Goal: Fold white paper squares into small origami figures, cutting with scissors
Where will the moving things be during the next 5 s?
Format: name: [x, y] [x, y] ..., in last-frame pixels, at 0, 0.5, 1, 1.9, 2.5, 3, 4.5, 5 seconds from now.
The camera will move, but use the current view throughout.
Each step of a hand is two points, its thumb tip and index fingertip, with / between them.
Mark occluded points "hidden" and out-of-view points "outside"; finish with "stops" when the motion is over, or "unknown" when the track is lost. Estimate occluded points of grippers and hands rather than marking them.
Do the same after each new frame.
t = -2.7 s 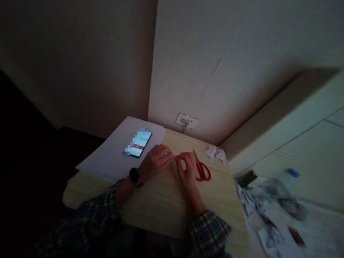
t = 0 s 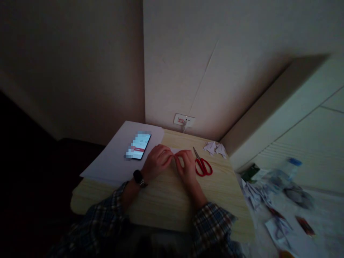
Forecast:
right hand: [176, 157]/[173, 159] [177, 158]/[174, 159] [177, 158]/[174, 160] [176, 158]/[173, 159] [177, 158]/[174, 159] [180, 156]/[177, 157] [183, 154]/[180, 154] [177, 158]/[173, 158]

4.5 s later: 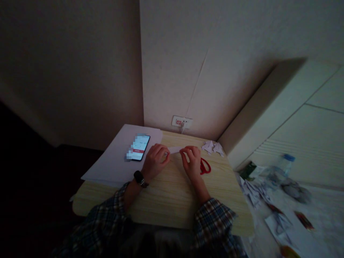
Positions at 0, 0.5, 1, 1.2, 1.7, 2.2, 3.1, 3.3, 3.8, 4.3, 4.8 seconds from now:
white paper sheet: [175, 150] [174, 151] [174, 151] [174, 150] [173, 150] [174, 150] [183, 150] [182, 148] [174, 149] stops
left hand: [167, 153]/[170, 156] [169, 155]/[171, 157] [166, 153]/[168, 154] [168, 153]/[169, 155] [172, 155]/[172, 156] [171, 154]/[172, 156] [172, 155]/[175, 157] [173, 155]/[175, 157] [175, 153]/[173, 154] [170, 151]/[169, 150] [170, 150]/[168, 148]
right hand: [182, 153]/[179, 153] [176, 156]/[173, 157] [184, 152]/[181, 152] [182, 153]/[179, 154] [180, 154]/[176, 154] [181, 155]/[177, 152] [178, 155]/[183, 146] [177, 155]/[183, 144] [176, 156]/[181, 143] [187, 148]/[183, 151] [180, 151]/[180, 153]

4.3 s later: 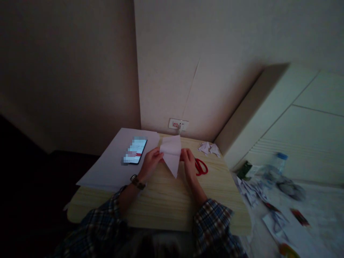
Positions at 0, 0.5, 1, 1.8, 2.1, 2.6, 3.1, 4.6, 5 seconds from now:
white paper sheet: [171, 153] [172, 153] [174, 153] [174, 156] [172, 156] [168, 150] [167, 144] [171, 150] [167, 149]
left hand: [166, 153]/[166, 152] [166, 152]/[165, 150] [169, 156]/[168, 153] [167, 155]/[167, 154] [167, 154]/[166, 154] [162, 149]/[161, 152] [165, 152]/[164, 146] [168, 154]/[166, 150] [161, 148]/[158, 143]
right hand: [184, 150]/[180, 153] [177, 153]/[176, 155] [176, 153]/[176, 150] [186, 149]/[185, 149] [187, 149]/[186, 151] [173, 158]/[180, 140] [176, 159]/[169, 156] [179, 151]/[178, 157] [173, 154]/[176, 161]

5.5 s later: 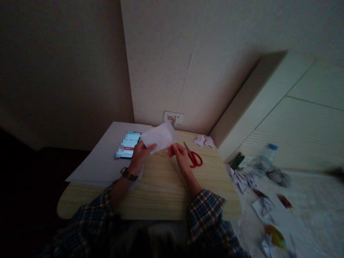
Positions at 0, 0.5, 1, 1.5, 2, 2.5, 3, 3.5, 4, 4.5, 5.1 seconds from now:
white paper sheet: [159, 138] [162, 139] [161, 139] [155, 135] [163, 140] [162, 128] [149, 145] [170, 176] [169, 173] [167, 185] [165, 187]
left hand: [158, 143]/[155, 139] [160, 144]/[157, 141] [158, 144]/[157, 141] [155, 141]/[153, 138] [160, 146]/[156, 142] [168, 141]/[164, 143] [155, 159]/[149, 166] [161, 186]/[161, 189] [157, 174]/[159, 169] [156, 174]/[167, 171] [157, 177]/[165, 177]
right hand: [172, 144]/[169, 152] [167, 147]/[168, 155] [166, 147]/[168, 155] [170, 149]/[171, 153] [182, 140]/[176, 142] [173, 134]/[173, 138] [191, 155]/[190, 157] [183, 160]/[192, 143] [183, 165]/[192, 145] [188, 171]/[172, 162] [184, 178]/[179, 157]

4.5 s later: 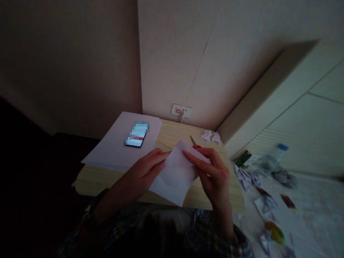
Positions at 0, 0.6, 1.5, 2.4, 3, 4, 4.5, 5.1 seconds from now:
white paper sheet: [177, 173] [175, 174] [173, 165] [171, 166] [171, 171] [173, 175] [171, 171] [166, 179]
left hand: [167, 162]/[176, 160] [167, 164]/[175, 166] [161, 158]/[165, 165] [174, 157]/[175, 158] [176, 156]/[178, 159] [170, 163]/[167, 163] [164, 159]/[162, 163] [164, 158]/[166, 162]
right hand: [197, 162]/[184, 152] [194, 167]/[191, 146] [185, 161]/[190, 169] [177, 160]/[177, 163] [179, 161]/[179, 166] [186, 157]/[189, 169] [184, 160]/[185, 167] [173, 170]/[175, 178]

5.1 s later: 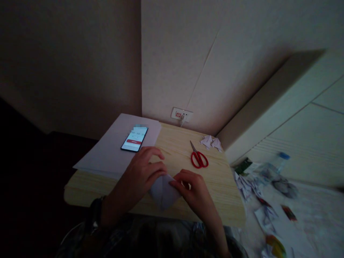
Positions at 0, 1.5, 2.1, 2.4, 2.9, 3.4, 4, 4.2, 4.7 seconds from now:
white paper sheet: [164, 191] [168, 165] [173, 172] [173, 170] [175, 172] [171, 161] [157, 148] [156, 147] [159, 149]
left hand: [163, 167]/[165, 172] [163, 167]/[161, 165] [168, 171]/[165, 166] [169, 168]/[166, 167] [171, 171]/[162, 182] [165, 168]/[161, 170] [156, 158]/[152, 162] [155, 157]/[154, 165] [160, 162]/[159, 166]
right hand: [171, 181]/[173, 189] [179, 168]/[180, 169] [182, 165]/[182, 173] [184, 166]/[182, 171] [187, 167]/[185, 173] [199, 166]/[201, 159] [207, 172]/[206, 168] [204, 167]/[206, 163] [200, 161]/[201, 161]

